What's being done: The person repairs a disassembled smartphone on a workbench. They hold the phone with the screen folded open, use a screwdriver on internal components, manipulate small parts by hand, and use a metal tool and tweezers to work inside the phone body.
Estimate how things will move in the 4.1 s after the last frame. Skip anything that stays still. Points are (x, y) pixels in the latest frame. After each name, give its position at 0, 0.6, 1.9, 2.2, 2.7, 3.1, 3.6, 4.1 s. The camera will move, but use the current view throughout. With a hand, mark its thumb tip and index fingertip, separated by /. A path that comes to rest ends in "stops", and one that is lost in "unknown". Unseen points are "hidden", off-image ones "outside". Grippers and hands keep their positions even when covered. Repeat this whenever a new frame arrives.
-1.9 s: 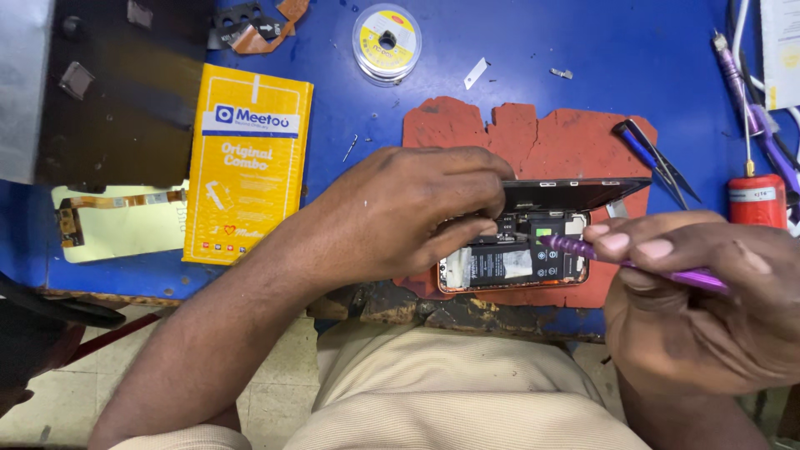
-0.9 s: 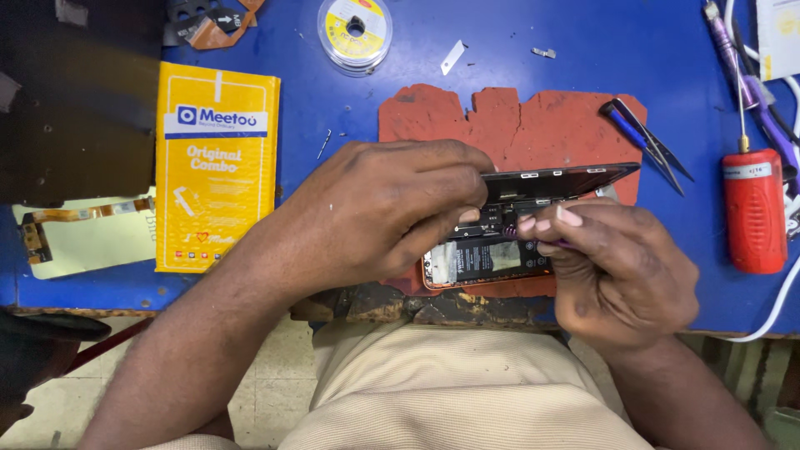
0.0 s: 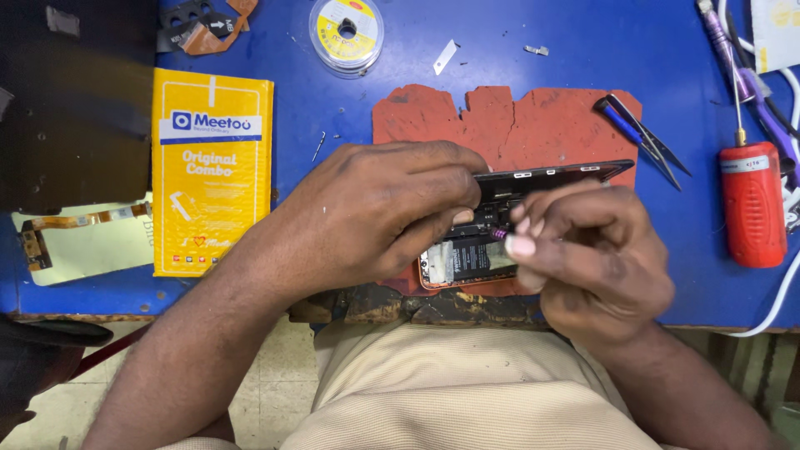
purple precision screwdriver: (505, 236) (503, 230) (517, 224) (504, 239) stops
right hand: (544, 238)/(524, 236) (533, 236)/(521, 220) (548, 234)/(547, 214) (492, 256)/(516, 238) (539, 237)/(513, 243) (526, 239)/(512, 241) (527, 235)/(513, 244) (547, 240)/(522, 234)

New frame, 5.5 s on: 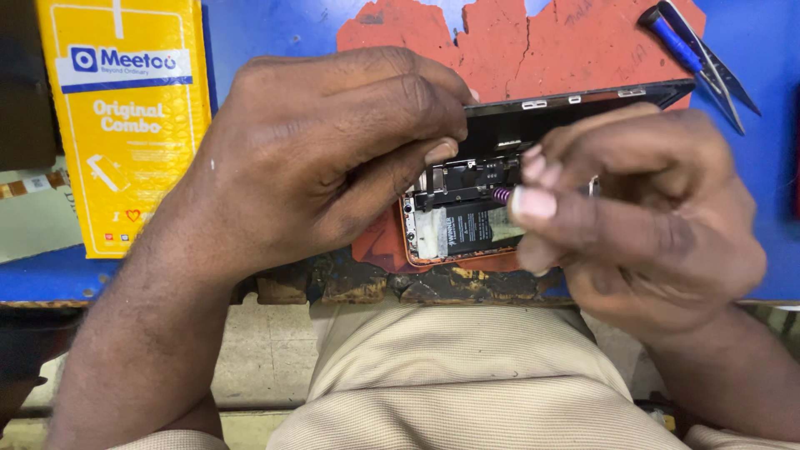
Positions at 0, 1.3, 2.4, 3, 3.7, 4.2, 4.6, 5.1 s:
opened smartphone with hinged black screen: (494, 177) (463, 177) (462, 169) (496, 172) (517, 178) (527, 178) (521, 181) (534, 195)
purple precision screwdriver: (510, 198) (529, 210) (518, 214) (628, 208) (759, 38) outside (728, 155) (711, 206)
thin dark metal bracket plate: (459, 196) (454, 196) (456, 193) (546, 189) outside outside stops
left hand: (428, 150)/(426, 137) (437, 157)/(433, 134) (439, 152)/(444, 122) (438, 154)/(441, 125) (436, 152)/(441, 123) (441, 142)/(448, 117) (461, 81)/(472, 68) outside
right hand: (536, 204)/(541, 198) (492, 209)/(499, 183) (492, 212)/(518, 188) (595, 198)/(629, 175) outside outside (603, 114)/(627, 64) (607, 156)/(635, 129)

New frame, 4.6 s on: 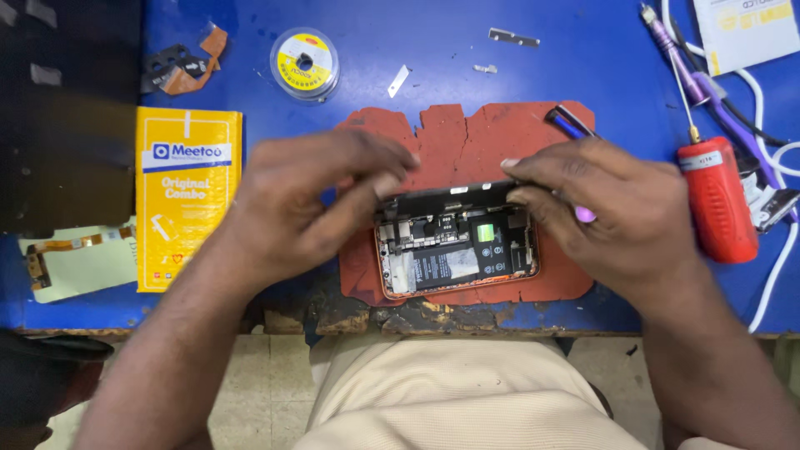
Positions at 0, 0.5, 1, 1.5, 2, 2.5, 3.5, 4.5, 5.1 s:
opened smartphone with hinged black screen: (456, 234) (467, 244) (465, 243) (451, 233) (449, 229) (452, 227) (443, 222) (436, 206) (429, 222)
purple precision screwdriver: (584, 214) (592, 250) (590, 253) (589, 223) (584, 212) (580, 204) (563, 205) stops
left hand: (399, 172)/(405, 164) (467, 14)/(451, 4) outside (425, 230)/(442, 180) (423, 218)/(444, 202) (423, 205)/(444, 196) (419, 201)/(433, 201) (424, 202)/(408, 214) (421, 201)/(410, 212)
right hand: (508, 187)/(513, 157) (518, 215)/(525, 197) (517, 214)/(522, 196) (533, 182)/(540, 162) (672, 239)/(679, 226) (584, 212)/(597, 188) (539, 262)/(543, 247) (445, 251)/(462, 243) (477, 250)/(476, 234)

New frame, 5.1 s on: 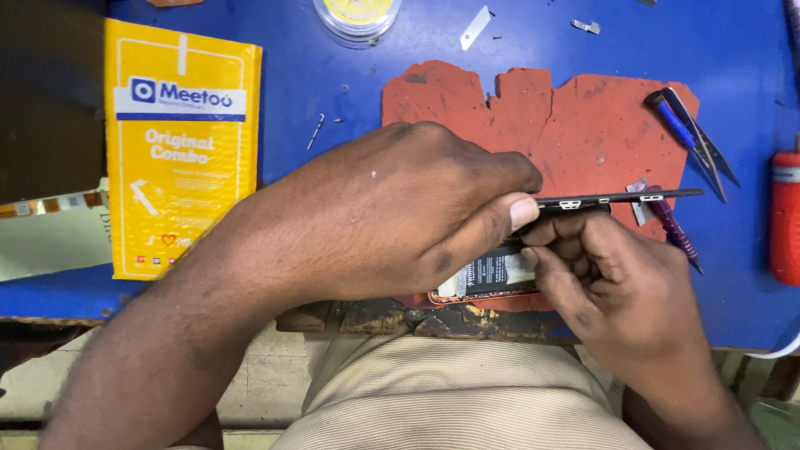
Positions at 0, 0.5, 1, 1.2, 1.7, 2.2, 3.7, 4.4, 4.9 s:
opened smartphone with hinged black screen: (525, 238) (545, 218) (546, 213) (547, 214) (541, 216) (531, 215) stops
left hand: (525, 212)/(491, 217) (528, 219)/(518, 201) (523, 221)/(516, 202) (523, 221)/(516, 202) (520, 217)/(498, 214) (500, 210)/(499, 211) (497, 214)/(488, 218) stops
right hand: (541, 257)/(541, 237) (533, 274)/(523, 239) (528, 280)/(530, 252) (529, 280)/(530, 253) (506, 269)/(514, 256) (510, 263)/(513, 246) (471, 263)/(508, 257) (475, 263)/(504, 257) (473, 263)/(501, 244)

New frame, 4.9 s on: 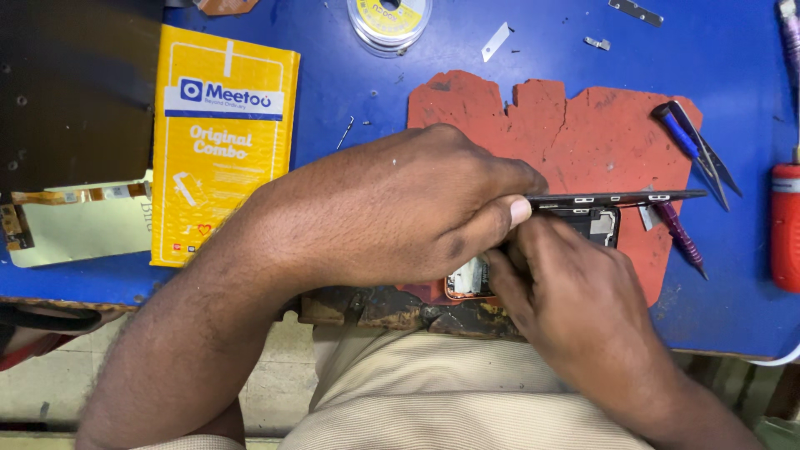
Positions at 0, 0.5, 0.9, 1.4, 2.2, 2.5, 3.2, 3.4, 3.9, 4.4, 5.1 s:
opened smartphone with hinged black screen: (550, 214) (548, 212) (551, 216) (567, 219) (560, 218) (554, 220) (553, 216) (554, 218) (569, 223) (565, 219) (550, 226)
left hand: (519, 214)/(507, 220) (522, 212)/(504, 218) (521, 212)/(497, 218) (514, 219)/(526, 216) (519, 214)/(518, 212) (520, 216)/(522, 214) (522, 213)/(508, 221) (523, 211)/(512, 217) (520, 220)/(540, 206) (523, 213)/(523, 215) (525, 210)/(515, 220)
right hand: (490, 264)/(517, 246) (500, 263)/(526, 247) (487, 267)/(505, 250) (491, 269)/(499, 251) (489, 266)/(510, 251) (491, 262)/(506, 243) (503, 265)/(513, 248) (493, 265)/(510, 248) (490, 269)/(498, 251) (489, 260)/(511, 249) (530, 288)/(502, 255)

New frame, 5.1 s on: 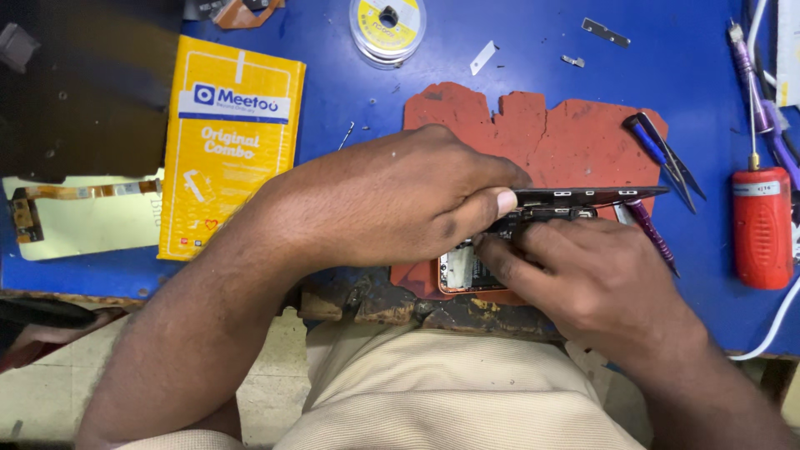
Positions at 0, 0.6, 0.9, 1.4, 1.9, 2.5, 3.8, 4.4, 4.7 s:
opened smartphone with hinged black screen: (531, 215) (528, 214) (527, 214) (531, 201) (532, 197) (516, 237) (530, 214) (508, 214) (514, 211)
left hand: (509, 199)/(501, 212) (511, 204)/(489, 218) (506, 203)/(503, 214) (507, 201)/(505, 212) (507, 196)/(514, 202) (509, 203)/(515, 205) (457, 233)/(519, 188) (473, 254)/(511, 175) (473, 251)/(516, 175)
right hand: (515, 278)/(489, 248) (526, 268)/(493, 246) (525, 278)/(484, 248) (526, 266)/(485, 240) (481, 254)/(483, 246) (556, 257)/(571, 245) (476, 264)/(483, 233) (487, 240)/(495, 231) (489, 236)/(496, 232)

